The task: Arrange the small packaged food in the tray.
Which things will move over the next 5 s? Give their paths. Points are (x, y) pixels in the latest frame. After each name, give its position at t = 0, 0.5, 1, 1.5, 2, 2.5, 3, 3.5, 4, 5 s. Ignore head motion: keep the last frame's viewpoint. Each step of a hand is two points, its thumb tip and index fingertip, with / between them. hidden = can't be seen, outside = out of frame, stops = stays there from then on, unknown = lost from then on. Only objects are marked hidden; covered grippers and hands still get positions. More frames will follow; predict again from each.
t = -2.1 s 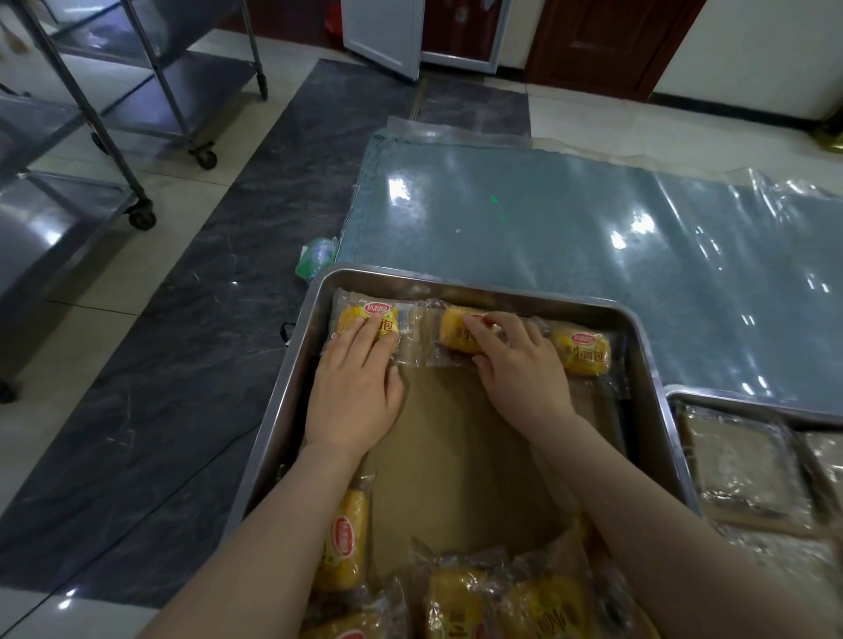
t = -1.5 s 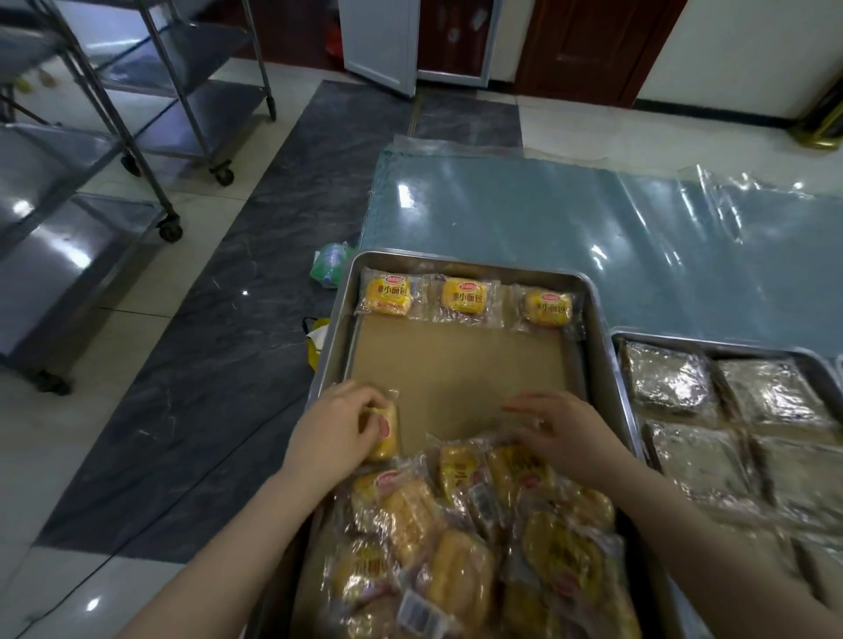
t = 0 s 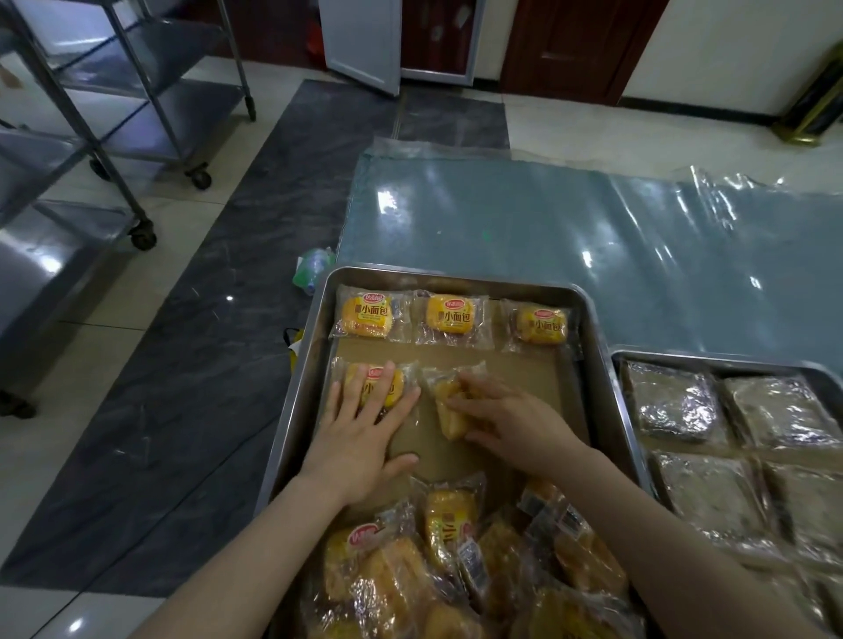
yellow wrapped bun: (371, 386) (365, 374) (362, 359) (370, 356) stops
yellow wrapped bun: (454, 402) (464, 385) (443, 357) (446, 367) stops
yellow wrapped bun: (449, 523) (449, 523) (449, 523) (449, 523) (472, 470) (566, 380) (533, 380) (536, 374) stops
yellow wrapped bun: (393, 582) (393, 582) (393, 582) (393, 582) (393, 582) (393, 582) (393, 582) (393, 582) (395, 569) (370, 450)
left hand: (418, 450)/(414, 380) (394, 450)/(405, 396) (398, 429)/(405, 372) (398, 426)/(397, 363) (395, 423)/(399, 366) (394, 424)/(404, 375) (395, 424)/(406, 376) (392, 424)/(403, 375) (393, 495)/(387, 468) (340, 451)/(366, 456)
right hand: (465, 434)/(442, 394) (461, 418)/(442, 380) (434, 388)/(414, 349) (436, 392)/(431, 361) (487, 427)/(486, 435) (567, 314)/(569, 315) (529, 368)/(536, 344) (514, 390)/(515, 341) (542, 494)/(558, 451) (567, 516)/(551, 467)

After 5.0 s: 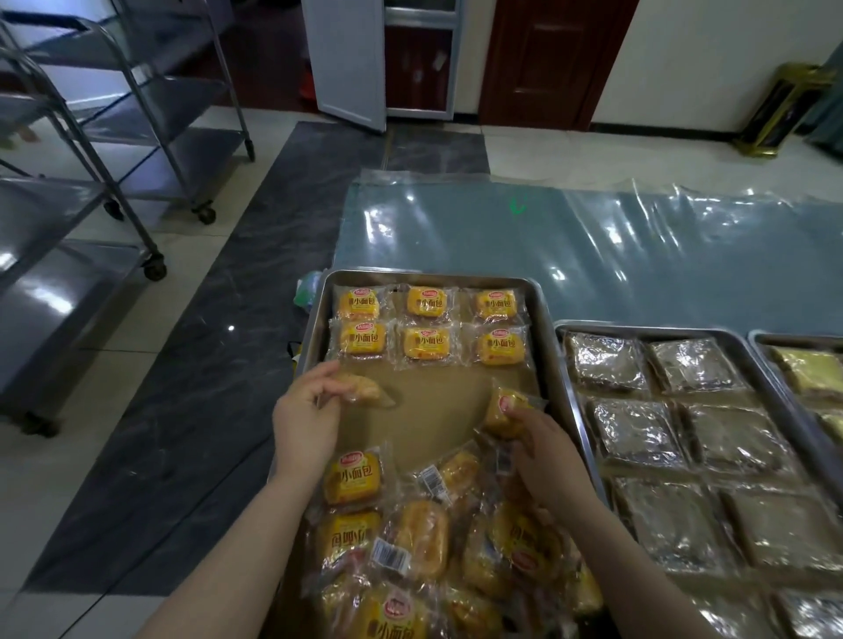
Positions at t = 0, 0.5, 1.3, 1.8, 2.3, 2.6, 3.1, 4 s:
yellow wrapped bun: (361, 389) (369, 407) (363, 387) stops
yellow wrapped bun: (507, 411) (500, 407) (450, 411) (428, 379) (427, 372) (430, 375) stops
yellow wrapped bun: (453, 476) (453, 476) (453, 476) (453, 476) (453, 476) (453, 476) (463, 477) (495, 423)
left hand: (339, 392)/(358, 388) (354, 420)/(360, 379) (395, 424)/(399, 384) (387, 423)/(395, 385) (385, 423)/(394, 383) (383, 422)/(392, 381) (360, 457)/(357, 422) (370, 471)/(361, 433)
right hand: (517, 442)/(504, 407) (501, 429)/(496, 397) (441, 434)/(427, 405) (402, 400)/(404, 357) (399, 393)/(404, 351) (409, 391)/(414, 347) (472, 494)/(468, 446) (495, 446)/(486, 406)

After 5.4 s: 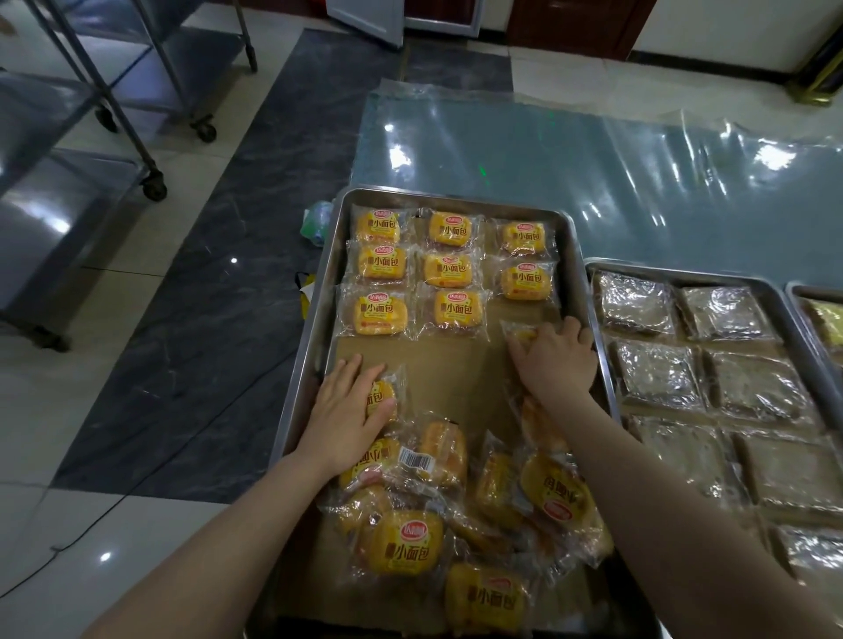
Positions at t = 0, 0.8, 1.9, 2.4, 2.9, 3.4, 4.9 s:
yellow wrapped bun: (375, 397) (377, 398) (366, 379) (368, 379) (368, 379) (368, 363) (368, 359)
yellow wrapped bun: (441, 452) (441, 452) (455, 427) (465, 405) (456, 397) (453, 370) (456, 367)
yellow wrapped bun: (370, 460) (370, 460) (385, 467) (384, 469) (384, 469) (384, 469) (368, 467)
left hand: (392, 396)/(382, 360) (393, 396)/(384, 360) (393, 448)/(397, 393) (392, 447)/(397, 405) (393, 448)/(398, 406) (407, 433)/(408, 377) (354, 468)/(353, 417)
right hand: (514, 333)/(546, 334) (501, 358)/(514, 314) (447, 438)/(471, 406) (450, 430)/(456, 380) (474, 411)/(443, 386) (443, 396)/(445, 347) (381, 454)/(390, 440)

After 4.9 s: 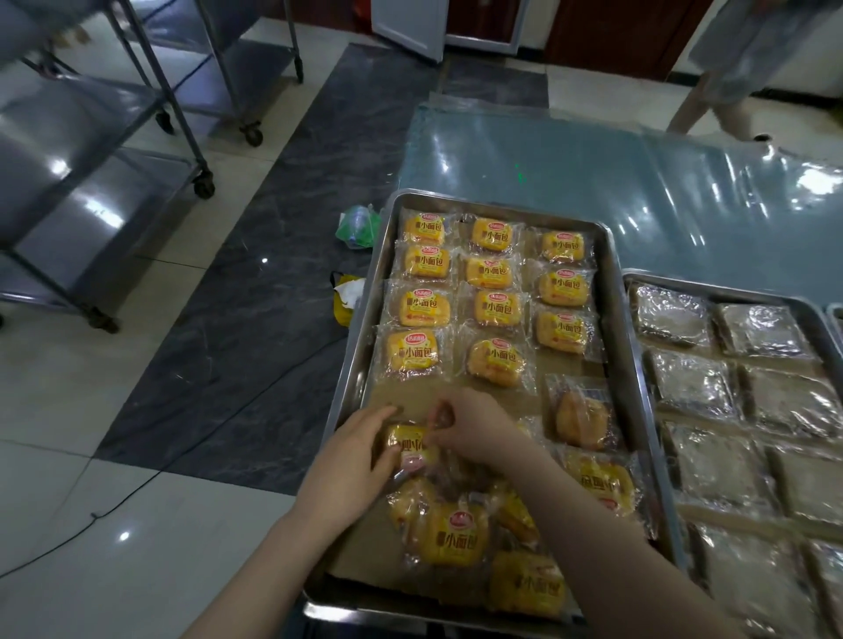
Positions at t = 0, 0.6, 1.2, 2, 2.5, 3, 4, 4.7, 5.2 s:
yellow wrapped bun: (411, 445) (411, 434) (425, 385) (416, 397) stops
yellow wrapped bun: (582, 419) (582, 419) (582, 419) (578, 414) (579, 415) (587, 406) (569, 360) (569, 379) (574, 372)
left hand: (401, 444)/(401, 398) (419, 425)/(411, 403) (395, 421)/(386, 413) (420, 430)/(421, 376) (500, 390)/(503, 340) (510, 406)/(516, 355) (510, 408)/(516, 356) (510, 411)/(513, 357) (509, 403)/(520, 350)
right hand: (422, 436)/(432, 424) (433, 408)/(443, 392) (428, 400)/(438, 377) (551, 395)/(549, 380) (551, 443)/(564, 390) (614, 388)/(598, 380) (520, 353)/(554, 366) (564, 397)/(561, 363) (560, 382)/(558, 349)

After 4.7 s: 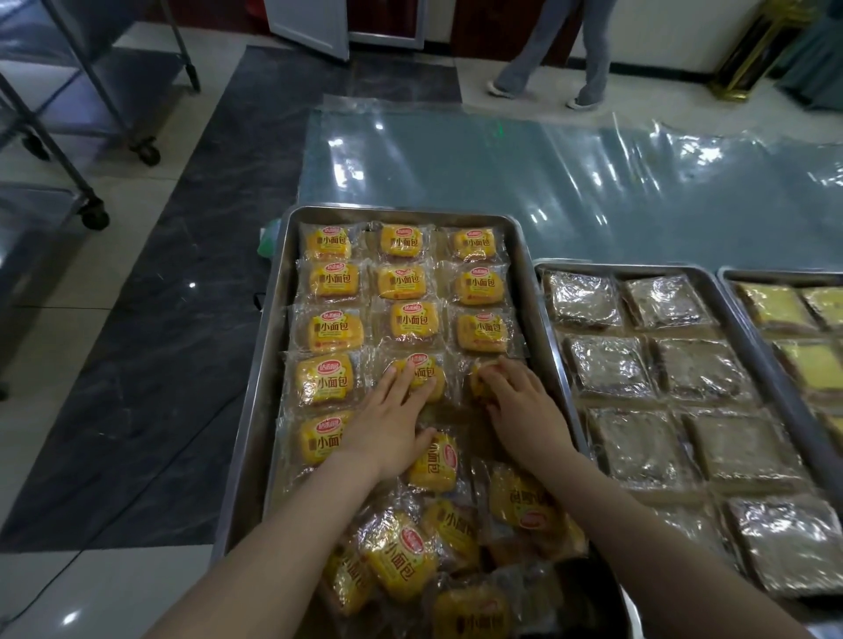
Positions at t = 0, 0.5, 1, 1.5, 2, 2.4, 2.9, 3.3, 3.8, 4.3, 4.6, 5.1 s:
yellow wrapped bun: (432, 461) (432, 461) (431, 458) (432, 475) (421, 457) (414, 442) (408, 438) stops
yellow wrapped bun: (523, 498) (523, 498) (523, 498) (523, 498) (523, 498) (523, 498) (523, 498) (523, 498) (516, 529) (526, 451) (518, 461) (505, 464)
yellow wrapped bun: (399, 553) (399, 553) (399, 553) (387, 561) (326, 523) (334, 519) (328, 502) (327, 508) (325, 518) stops
yellow wrapped bun: (346, 580) (346, 580) (346, 580) (346, 580) (346, 580) (346, 580) (346, 580) (346, 580) (337, 595) (326, 611) (326, 591) (320, 558)
left hand: (437, 427)/(433, 369) (433, 420)/(438, 362) (399, 477)/(400, 429) (376, 550)/(362, 554) (296, 529)/(282, 545) (322, 514)/(283, 471) (377, 472)/(348, 420) (370, 466)/(317, 414) (349, 593)/(334, 571) (347, 613)/(299, 584) (320, 572)/(284, 562) (288, 542)/(275, 526)
right hand: (491, 401)/(484, 366) (485, 387)/(478, 352) (438, 470)/(431, 438) (428, 509)/(434, 451) (451, 452)/(426, 451) (422, 457)/(409, 414) (413, 480)/(391, 431) (404, 477)/(397, 409) (510, 546)/(496, 482) (504, 453)/(535, 391) (507, 438)/(521, 423) (544, 471)/(521, 434)

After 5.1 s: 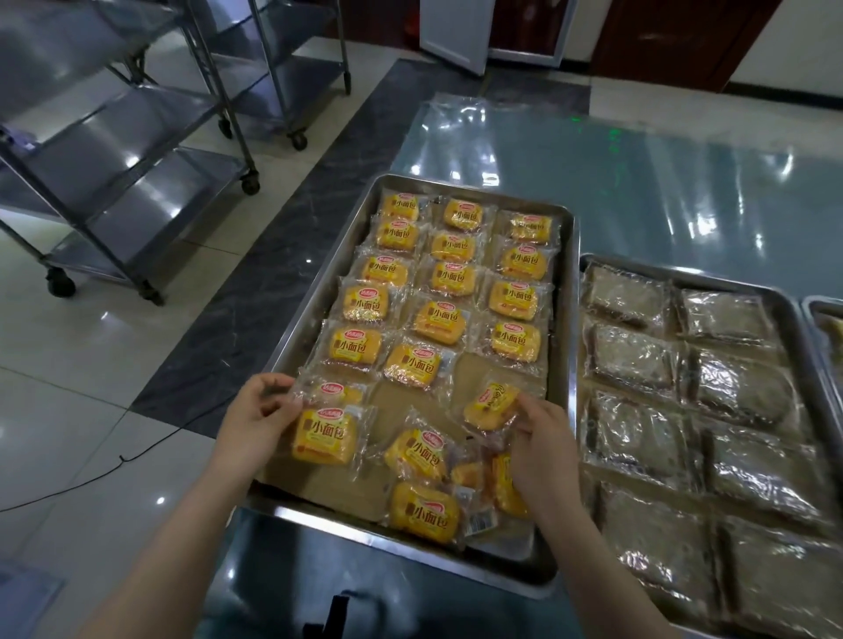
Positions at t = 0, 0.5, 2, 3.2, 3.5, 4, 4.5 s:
yellow wrapped bun: (491, 406) (492, 407) (498, 387) stops
yellow wrapped bun: (325, 435) (315, 463) hidden hidden hidden hidden hidden
yellow wrapped bun: (418, 453) (418, 453) (396, 428) (402, 422) stops
yellow wrapped bun: (425, 511) (425, 511) (425, 511) (386, 485) (380, 484) (380, 485) (385, 490)
left hand: (301, 396)/(295, 383) (296, 430)/(297, 394) (351, 424)/(349, 377) (346, 429)/(355, 384) (365, 443)/(372, 393) (354, 440)/(367, 389) (367, 442)/(384, 393)
right hand: (527, 423)/(517, 389) (485, 408)/(491, 391) (392, 433)/(396, 407) (395, 468)/(399, 466) (386, 462)/(399, 417) (355, 468)/(381, 409) (481, 478)/(498, 451)

